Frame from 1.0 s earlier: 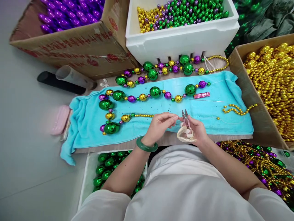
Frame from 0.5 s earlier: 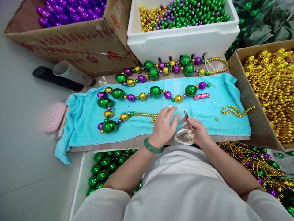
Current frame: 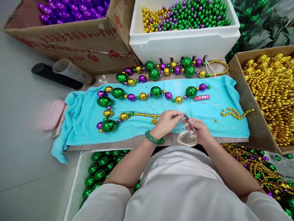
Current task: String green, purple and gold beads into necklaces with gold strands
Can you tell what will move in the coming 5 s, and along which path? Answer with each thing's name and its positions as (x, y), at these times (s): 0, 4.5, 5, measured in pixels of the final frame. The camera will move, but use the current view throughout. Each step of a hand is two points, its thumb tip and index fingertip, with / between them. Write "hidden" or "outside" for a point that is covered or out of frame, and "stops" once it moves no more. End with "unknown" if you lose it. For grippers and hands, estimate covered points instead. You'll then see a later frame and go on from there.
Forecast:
small scissors with wrapped handles: (189, 130) (201, 122) (201, 122)
unfinished green, purple and gold bead necklace: (131, 97) (87, 113) (118, 103)
left hand: (183, 117)/(184, 118) (139, 59)/(146, 63) (167, 59)/(172, 62)

